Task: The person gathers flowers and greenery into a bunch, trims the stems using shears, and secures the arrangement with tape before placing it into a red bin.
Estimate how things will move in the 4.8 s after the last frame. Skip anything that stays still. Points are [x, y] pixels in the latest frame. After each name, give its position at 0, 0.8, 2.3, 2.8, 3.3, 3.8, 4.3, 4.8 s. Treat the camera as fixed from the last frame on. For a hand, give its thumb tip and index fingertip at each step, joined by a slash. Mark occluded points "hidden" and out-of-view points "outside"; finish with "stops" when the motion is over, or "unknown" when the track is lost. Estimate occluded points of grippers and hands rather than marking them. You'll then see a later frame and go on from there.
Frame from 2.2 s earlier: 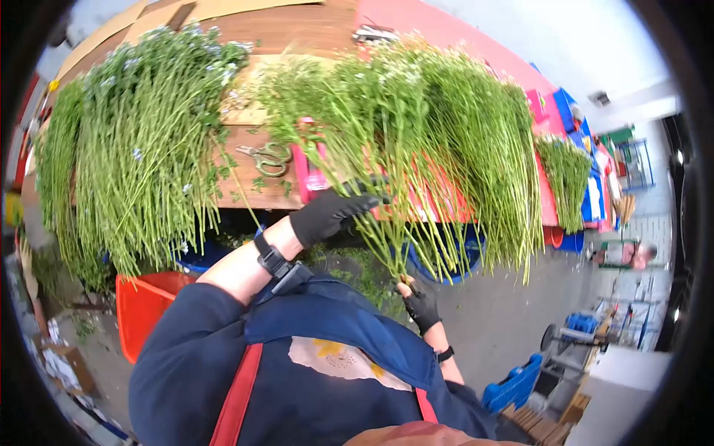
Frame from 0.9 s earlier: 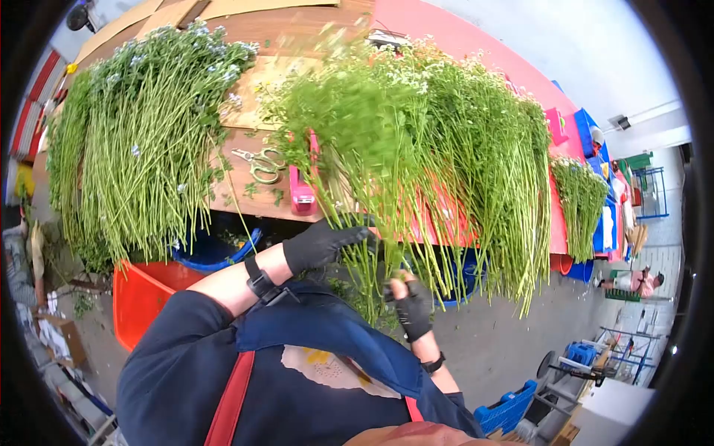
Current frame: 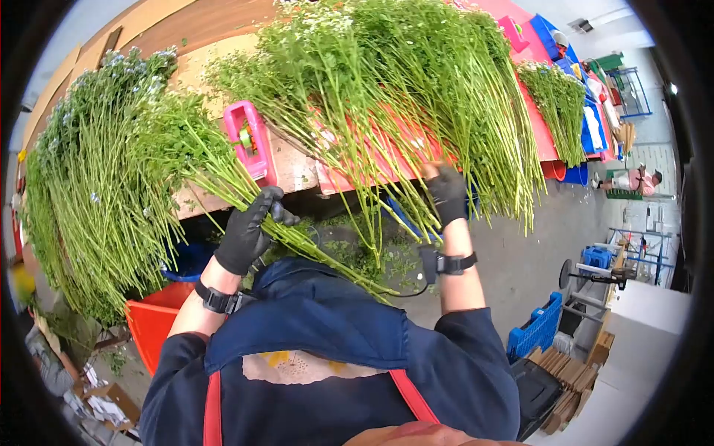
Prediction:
bunch of flowers and greenery: [223, 178] [209, 190] [226, 180] [223, 180] [240, 172] [224, 172] [253, 165] [250, 158]
leafy white daisy stem: hidden hidden hidden [421, 109] [532, 27] [233, 150] hidden hidden
left hand: [266, 193]/[281, 194] [249, 197]/[265, 195] [267, 195]/[281, 194] [266, 195]/[283, 195] [289, 192]/[304, 189] [283, 228]/[286, 202] [263, 243]/[260, 224] [257, 245]/[257, 227]
right hand: [424, 171]/[425, 168] [376, 205]/[387, 205] [407, 181]/[416, 173] [431, 132]/[433, 130] [480, 178]/[479, 172] [327, 256]/[328, 248] [291, 244]/[290, 234] [265, 250]/[262, 239]

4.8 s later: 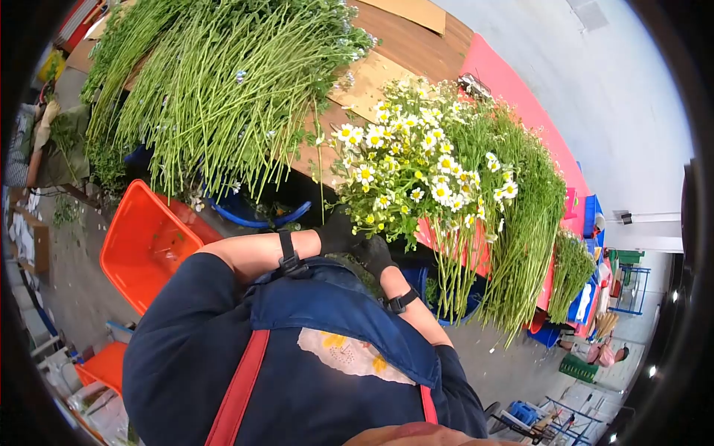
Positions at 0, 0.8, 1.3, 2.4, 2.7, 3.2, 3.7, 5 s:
bunch of flowers and greenery: [402, 178] [218, 155] [123, 181] [124, 88] [117, 98] [108, 124] [118, 137] [105, 177]
sprig of blue flowers: hidden hidden hidden [166, 12] [130, 46] [117, 71] [121, 95] hidden
left hand: [363, 240]/[371, 227] [268, 189]/[277, 172] [162, 183]/[174, 181] [168, 128]/[182, 113] [153, 131]/[165, 120] [148, 141]/[156, 126] [161, 157]/[161, 138] [136, 186]/[141, 179]
right hand: [353, 247]/[353, 237] [281, 236]/[281, 226] [271, 65]/[273, 82] [163, 108]/[183, 101] [140, 116]/[154, 110] [132, 131]/[147, 121] [141, 134]/[152, 131] [234, 10]/[239, 13]

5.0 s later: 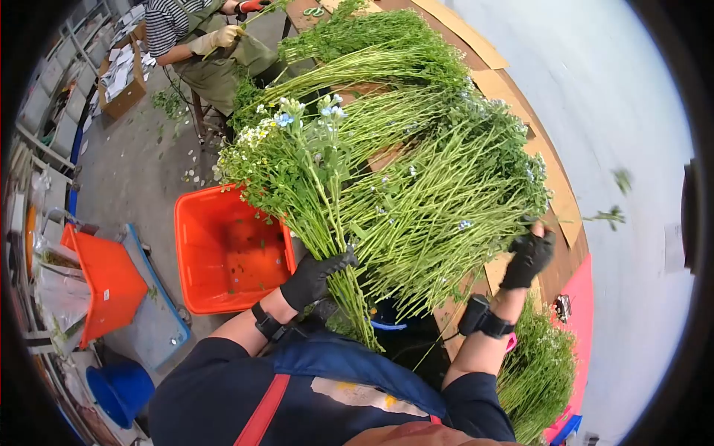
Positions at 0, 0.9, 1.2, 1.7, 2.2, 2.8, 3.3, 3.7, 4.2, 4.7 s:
bunch of flowers and greenery: [307, 206] [366, 219] [333, 212] [306, 205] [342, 226] [393, 278] [353, 288] [334, 282] [338, 279] [350, 283]
single blue flower stem: [580, 220] [307, 226] [276, 219] [279, 226] [336, 226] hidden hidden hidden hidden hidden
left hand: [344, 260]/[349, 253] [394, 297]/[415, 297] [365, 302]/[379, 298] [352, 278]/[363, 266] [384, 307]/[398, 305] [432, 340]/[439, 333] [401, 334]/[407, 332] [388, 330]/[396, 330] [389, 331]/[397, 332] [395, 348]/[405, 336]
right hand: [538, 221]/[535, 221] [402, 300]/[406, 287] [368, 292]/[373, 283] [368, 315]/[372, 308] [392, 318]/[396, 316] [406, 380]/[428, 353] [397, 384]/[407, 363] [393, 379]/[400, 362] [393, 380]/[401, 360] [401, 376]/[404, 362]

